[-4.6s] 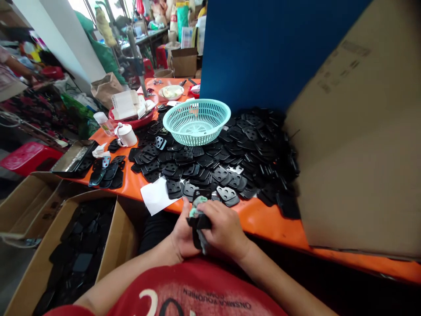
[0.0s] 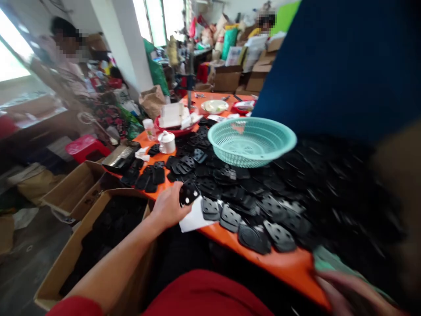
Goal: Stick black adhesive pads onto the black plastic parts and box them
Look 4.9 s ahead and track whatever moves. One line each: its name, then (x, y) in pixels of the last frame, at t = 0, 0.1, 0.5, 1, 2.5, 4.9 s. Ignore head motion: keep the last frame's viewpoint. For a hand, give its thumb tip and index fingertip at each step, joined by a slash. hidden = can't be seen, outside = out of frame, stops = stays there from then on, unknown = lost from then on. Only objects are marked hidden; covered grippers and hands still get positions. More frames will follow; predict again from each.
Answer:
black and green utility knife: hidden (328, 297) (295, 305) outside hidden hidden
black plastic part with holes: (189, 194) (205, 213) (256, 273) (268, 296) hidden hidden
left hand: (188, 201)/(184, 187) (202, 223)/(200, 208) (242, 284)/(244, 265) (256, 306)/(258, 283) (150, 173)/(134, 169) (171, 160)/(166, 157)

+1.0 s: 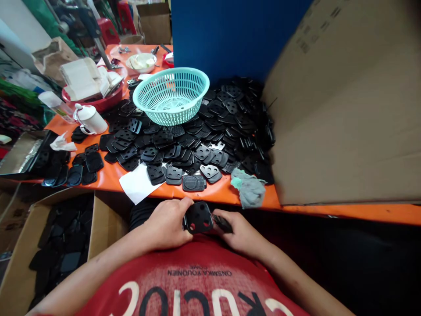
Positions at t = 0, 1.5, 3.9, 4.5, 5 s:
black and green utility knife: (222, 224) hidden hidden hidden (210, 189)
black plastic part with holes: hidden hidden hidden (100, 134) (160, 193)
left hand: (190, 229)/(192, 213) (83, 166)/(60, 169) (106, 143)/(99, 142) (101, 129)/(100, 129) (151, 182)/(154, 181)

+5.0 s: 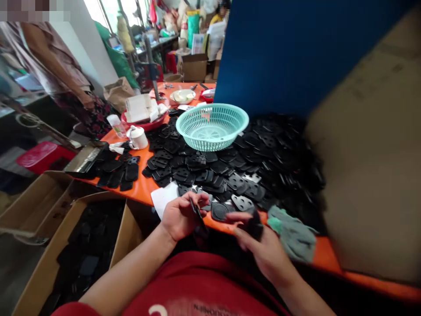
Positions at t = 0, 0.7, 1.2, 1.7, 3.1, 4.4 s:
grey-green cloth: (294, 234) (294, 234) (294, 234) (294, 234) (227, 216) (220, 211)
black and green utility knife: (253, 226) (229, 239) (262, 243) (277, 229) (240, 228) (226, 220)
black plastic part with holes: (198, 216) (218, 235) (229, 240) (234, 231) (226, 239) (217, 234)
left hand: (190, 203)/(193, 203) (221, 212)/(228, 226) (229, 242)/(233, 222) (223, 246)/(225, 212) (213, 211)/(238, 219) (202, 208)/(226, 215)
right hand: (235, 227)/(230, 218) (213, 246)/(216, 223) (239, 240)/(234, 220) (256, 224)/(252, 210) (230, 230)/(226, 223) (226, 234)/(221, 226)

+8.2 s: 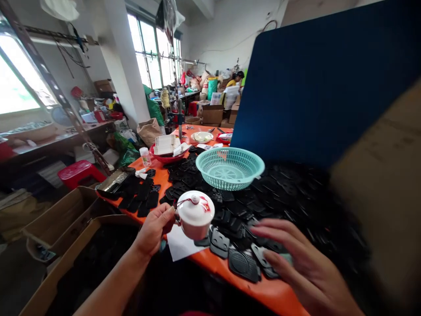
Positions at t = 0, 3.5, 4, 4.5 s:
white ceramic mug: (195, 225) hidden hidden outside
white mug lid with red pattern: (195, 207) hidden hidden (245, 270)

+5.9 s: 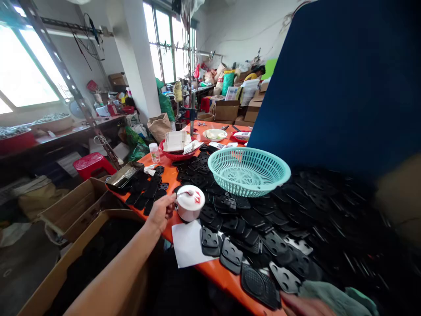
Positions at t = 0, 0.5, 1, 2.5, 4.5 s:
grey-green cloth: (335, 298) (335, 298) (335, 298) outside outside
white ceramic mug: (189, 209) (180, 184) (174, 169) stops
white mug lid with red pattern: (191, 197) (179, 175) (172, 162) stops
black hinged plastic part: hidden hidden hidden (233, 265) outside

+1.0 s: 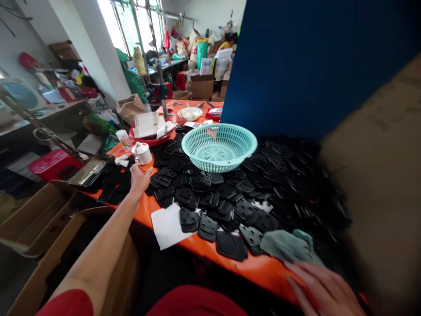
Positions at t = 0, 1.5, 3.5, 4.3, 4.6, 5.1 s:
grey-green cloth: (289, 247) (346, 286) (262, 311) (232, 291) (230, 284) (258, 265)
black hinged plastic part: hidden (205, 239) (239, 306) (238, 295) outside (237, 305)
left hand: (151, 168)/(143, 164) (201, 223)/(217, 228) outside/(250, 298) outside/(243, 279) outside/(241, 281) outside/(244, 289)
right hand: (293, 280)/(285, 265) (326, 263)/(322, 256) (251, 251)/(231, 260) (246, 297)/(235, 279) (243, 290)/(235, 280) (251, 261)/(246, 257)

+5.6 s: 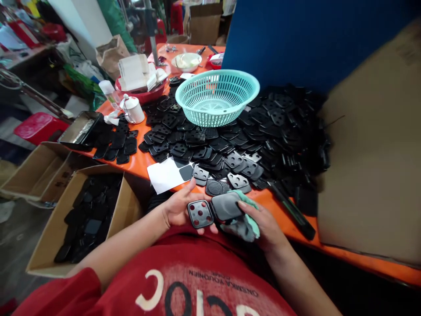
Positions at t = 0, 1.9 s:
grey-green cloth: (243, 223) (249, 210)
left hand: (197, 179)/(216, 203) (180, 162)/(173, 153)
right hand: (236, 202)/(229, 197) (258, 199)/(253, 195)

